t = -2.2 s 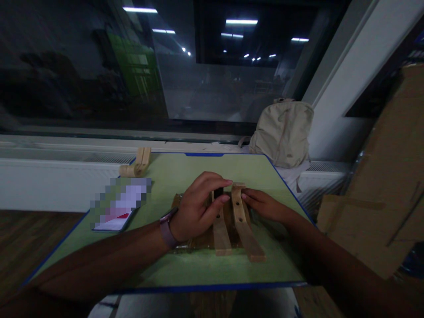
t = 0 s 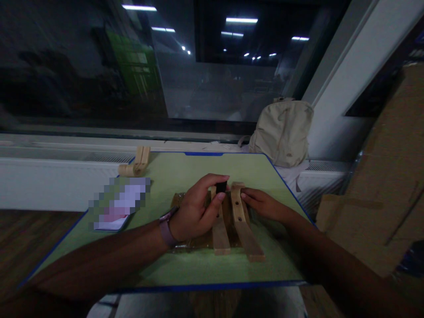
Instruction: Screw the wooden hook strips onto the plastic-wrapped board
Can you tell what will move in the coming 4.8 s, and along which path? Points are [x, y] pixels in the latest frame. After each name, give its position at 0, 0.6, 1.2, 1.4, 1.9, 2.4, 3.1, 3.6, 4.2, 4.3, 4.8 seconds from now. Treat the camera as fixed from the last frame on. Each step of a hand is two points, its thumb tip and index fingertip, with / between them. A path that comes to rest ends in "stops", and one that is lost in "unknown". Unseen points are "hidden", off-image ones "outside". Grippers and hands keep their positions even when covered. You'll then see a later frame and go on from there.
left hand: [221, 197]/[227, 178] [218, 195]/[223, 172] [219, 194]/[223, 168] [219, 196]/[229, 177] [219, 193]/[231, 174] [220, 193]/[229, 174] [229, 201]/[234, 183] [224, 197]/[232, 175] [220, 195]/[228, 176] [218, 192]/[227, 173] [228, 196]/[232, 182]

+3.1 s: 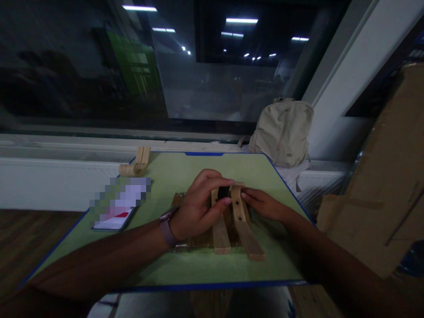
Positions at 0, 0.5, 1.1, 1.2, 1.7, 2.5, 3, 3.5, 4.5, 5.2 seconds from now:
black-handled screwdriver: [223, 195] [222, 191] [219, 189] [218, 188] [221, 191] [224, 194] [225, 193] [223, 192] [221, 189] [221, 187]
left hand: [229, 200]/[235, 183] [225, 197]/[233, 175] [220, 194]/[228, 176] [218, 192]/[227, 173] [228, 196]/[233, 182] [232, 199]/[235, 181] [230, 199]/[232, 177] [228, 196]/[232, 176] [229, 193]/[232, 178] [229, 193]/[234, 175]

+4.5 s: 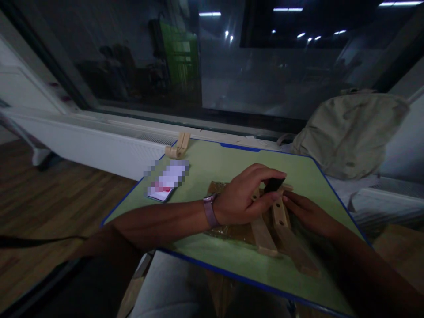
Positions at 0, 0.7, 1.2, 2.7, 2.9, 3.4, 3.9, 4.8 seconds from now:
black-handled screwdriver: [272, 188] [270, 185] [273, 184] [274, 183] [275, 183] [276, 183] [276, 185] [262, 142]
left hand: [281, 195]/[289, 179] [281, 194]/[292, 176] [269, 187]/[277, 168] [266, 184]/[268, 162] [264, 178]/[268, 159] [266, 179]/[266, 157] [267, 183]/[267, 165] [251, 141]/[254, 121]
right hand: [280, 196]/[266, 192] [280, 197]/[268, 193] [275, 197]/[268, 201] [276, 196]/[268, 202] [276, 196]/[270, 203] [275, 196]/[270, 203] [275, 196]/[270, 205] [278, 196]/[269, 201]

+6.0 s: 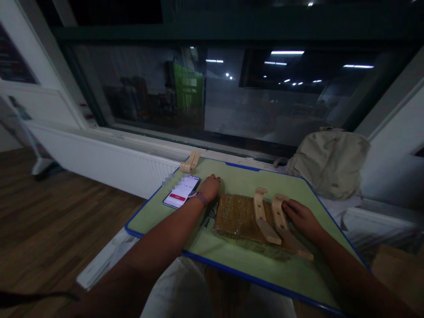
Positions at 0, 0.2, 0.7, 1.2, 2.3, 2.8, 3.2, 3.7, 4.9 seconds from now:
wooden hook strip: [192, 164] [192, 164] [192, 164] hidden [264, 191] [281, 170] [279, 170] [288, 170] [298, 170]
left hand: [221, 189]/[219, 182] [221, 186]/[219, 179] [191, 169]/[191, 161] unknown
right hand: [280, 204]/[279, 210] [279, 204]/[278, 209] [276, 203]/[277, 210] [273, 201]/[273, 209] [287, 178]/[275, 163] [291, 158]/[293, 158] [285, 157]/[290, 158] [296, 157]/[297, 156] [307, 157]/[305, 155]

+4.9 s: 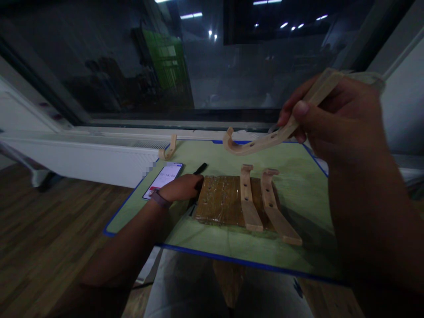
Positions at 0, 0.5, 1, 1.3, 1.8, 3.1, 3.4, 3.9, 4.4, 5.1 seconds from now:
wooden hook strip: [278, 136] [276, 138] [275, 140] [276, 142] [273, 142] [218, 192] [219, 197] [218, 198] [224, 200] [216, 203]
small dark screw: hidden hidden hidden hidden hidden hidden hidden [218, 176] [232, 166] [232, 168]
right hand: [288, 111]/[290, 110] [286, 112]/[287, 111] [284, 112]/[287, 112] [285, 112]/[287, 115] [280, 110]/[283, 116] [225, 221]/[227, 211] [232, 223]/[217, 205] [220, 180]/[218, 181] [232, 163]/[232, 166] [235, 163]/[233, 168]

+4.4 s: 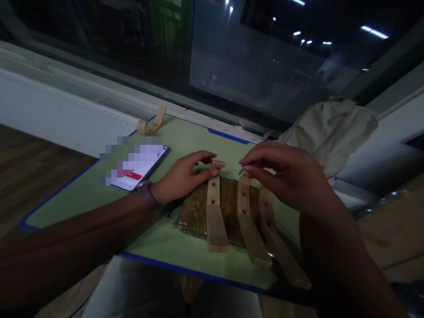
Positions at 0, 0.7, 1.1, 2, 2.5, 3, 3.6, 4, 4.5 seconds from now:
wooden hook strip: [213, 204] [206, 208] [215, 223] [213, 219] [217, 218] stops
left hand: [219, 172]/[217, 161] [212, 162]/[206, 162] [219, 178]/[217, 174] [220, 207]/[222, 189] [220, 204]/[226, 184] [222, 202]/[228, 185] [221, 201]/[230, 182] [221, 201]/[231, 184] [221, 203]/[233, 185]
right hand: [242, 168]/[240, 172] [243, 168]/[240, 174] [229, 182]/[222, 187] [237, 187]/[222, 196] [231, 188]/[219, 199] [231, 199]/[225, 204] [227, 199]/[221, 202] [228, 202]/[222, 203] [226, 200]/[215, 199]

